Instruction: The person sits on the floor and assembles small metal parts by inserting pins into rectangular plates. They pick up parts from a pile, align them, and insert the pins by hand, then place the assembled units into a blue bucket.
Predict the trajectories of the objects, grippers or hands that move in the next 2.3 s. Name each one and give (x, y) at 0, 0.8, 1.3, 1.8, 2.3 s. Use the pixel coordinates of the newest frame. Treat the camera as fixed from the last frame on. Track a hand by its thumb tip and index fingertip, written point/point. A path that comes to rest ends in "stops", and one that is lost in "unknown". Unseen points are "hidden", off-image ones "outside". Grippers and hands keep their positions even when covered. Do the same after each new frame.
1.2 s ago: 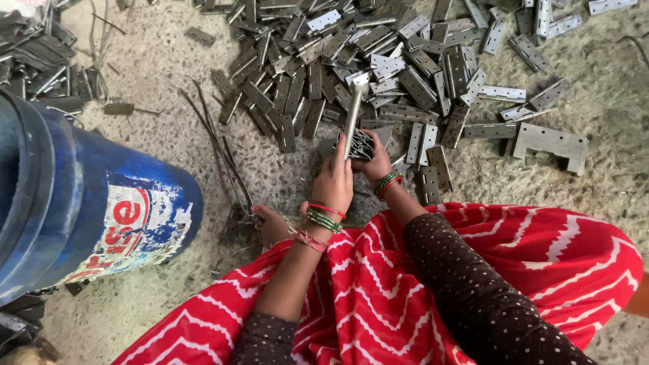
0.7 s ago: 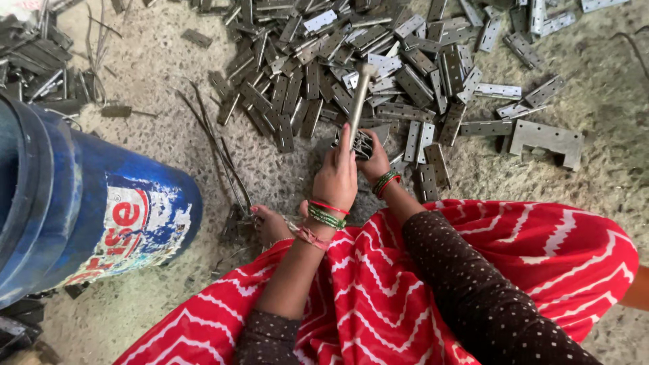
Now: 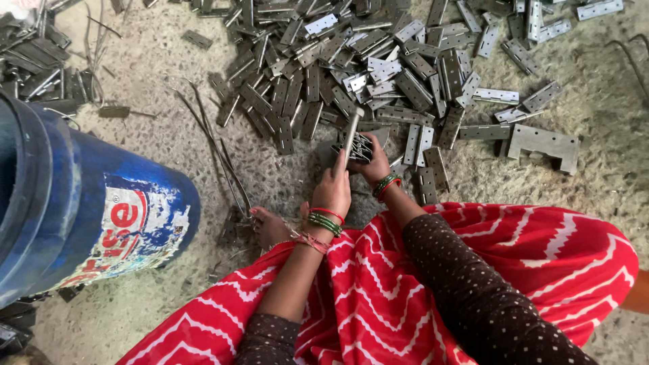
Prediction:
small metal-handled hammer: (350, 138) (356, 139) (293, 137) (288, 174) (288, 174)
stack of metal hinges with pins: (358, 148) (347, 145) (355, 143) (342, 143) (331, 138)
left hand: (348, 170)/(342, 143) (352, 169)/(347, 145) (306, 161)/(296, 140) (348, 151)/(329, 127) (311, 140)/(330, 125)
right hand: (345, 161)/(357, 132) (346, 160)/(359, 132) (348, 161)/(360, 136) (368, 146)/(347, 141) (322, 123)/(330, 77)

